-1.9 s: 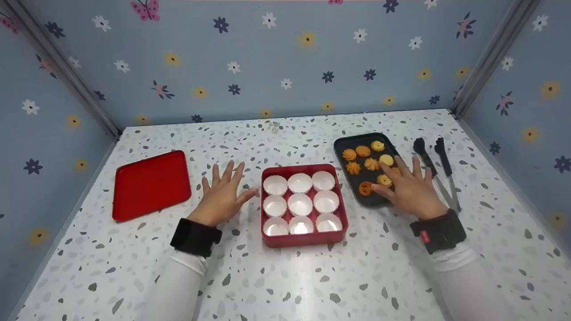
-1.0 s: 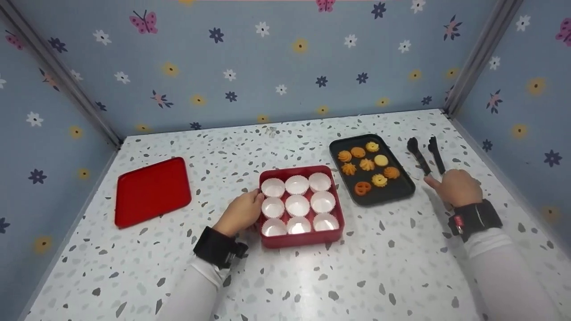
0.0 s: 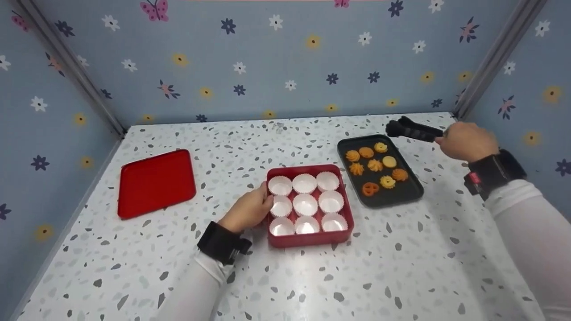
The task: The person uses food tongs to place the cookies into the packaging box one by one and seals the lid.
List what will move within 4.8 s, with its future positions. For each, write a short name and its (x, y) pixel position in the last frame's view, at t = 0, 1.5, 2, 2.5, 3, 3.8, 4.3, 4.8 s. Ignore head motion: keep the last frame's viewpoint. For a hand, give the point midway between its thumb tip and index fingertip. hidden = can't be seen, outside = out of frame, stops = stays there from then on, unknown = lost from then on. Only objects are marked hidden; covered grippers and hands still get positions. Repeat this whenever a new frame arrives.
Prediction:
black food tongs: (421, 133) (362, 142) (364, 138) (341, 128) (297, 162) (287, 175) (302, 155) (392, 147)
orange swirl cookie: (352, 155) (357, 156) (361, 154) (325, 163) (285, 174) (278, 184) stops
right hand: (433, 142) (370, 131) (376, 126) (369, 117) (323, 152) (307, 167) (329, 154) (404, 150)

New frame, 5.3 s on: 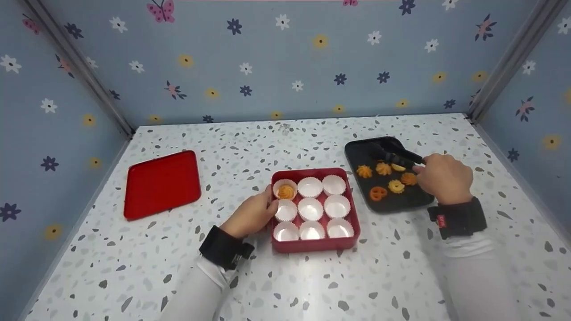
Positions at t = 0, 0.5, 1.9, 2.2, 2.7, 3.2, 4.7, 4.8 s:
black food tongs: (403, 158) (403, 159) (399, 160) (397, 157) (386, 152) (340, 182) (341, 180) (347, 170)
round orange cookie: (378, 154) (378, 154) hidden hidden hidden (302, 179) (309, 191) (309, 191)
right hand: (411, 163) (412, 168) (406, 168) (406, 162) (397, 155) (356, 180) (356, 179) (365, 171)

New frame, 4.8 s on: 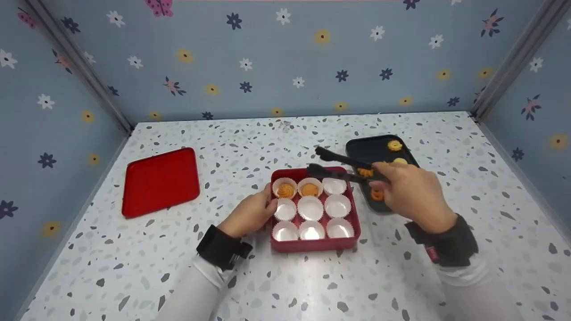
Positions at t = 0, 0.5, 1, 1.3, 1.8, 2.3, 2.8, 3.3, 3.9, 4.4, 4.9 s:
black food tongs: (348, 169) (392, 147) (411, 151) (409, 150) (410, 148) (405, 151) (403, 150) (398, 148) (360, 171) (354, 181) (352, 182)
yellow swirl cookie: (394, 145) (394, 145) (394, 145) (393, 144) (385, 152) hidden hidden hidden hidden (332, 180) (332, 181)
right hand: (366, 171) (408, 151) (421, 153) (421, 160) (421, 155) (417, 160) (415, 156) (411, 150) (380, 174) (373, 178) (369, 181)

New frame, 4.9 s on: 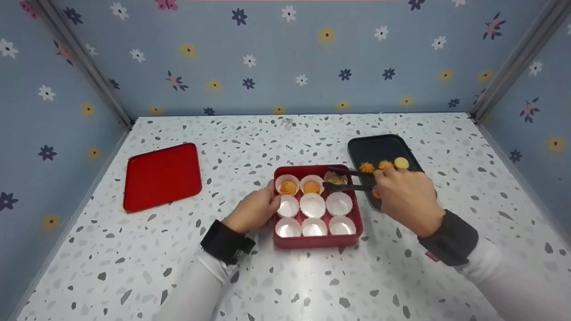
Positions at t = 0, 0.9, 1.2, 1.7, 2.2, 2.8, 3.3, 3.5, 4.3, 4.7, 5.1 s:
black food tongs: (355, 180) (355, 180) (354, 180) (370, 158) (405, 159) (396, 168) (393, 170) (393, 169) (400, 168) (395, 168) (395, 167)
right hand: (373, 179) (372, 176) (374, 175) (390, 163) (420, 165) (408, 175) (404, 177) (404, 176) (412, 176) (406, 175) (407, 172)

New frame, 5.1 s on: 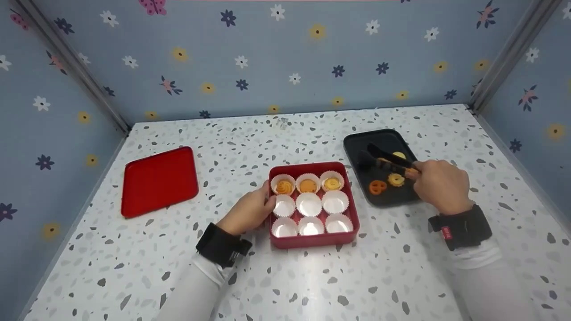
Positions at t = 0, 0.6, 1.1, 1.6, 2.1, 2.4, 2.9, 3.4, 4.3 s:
black food tongs: (391, 162) (390, 166) (390, 161) (393, 167) (391, 166) (392, 164) (394, 162) (384, 159) (373, 150)
right hand: (403, 167) (401, 170) (404, 168) (404, 173) (405, 171) (405, 172) (408, 170) (401, 161) (377, 127)

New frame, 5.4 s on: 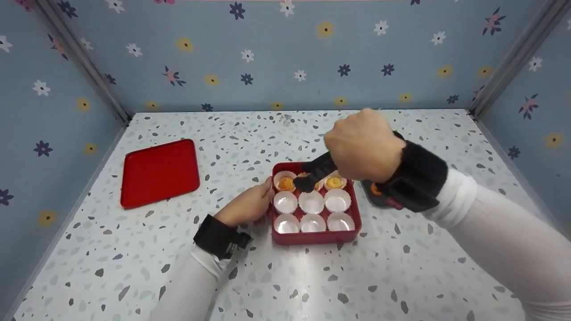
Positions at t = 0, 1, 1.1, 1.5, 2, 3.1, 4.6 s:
black food tongs: (317, 170) (292, 190) (292, 189) (292, 191) (300, 176) (414, 165) (407, 164)
orange star-shaped cookie: (302, 176) (281, 195) (281, 196) (282, 198) (285, 204) stops
right hand: (347, 154) (313, 172) (312, 172) (310, 173) (329, 160) (426, 170) (419, 169)

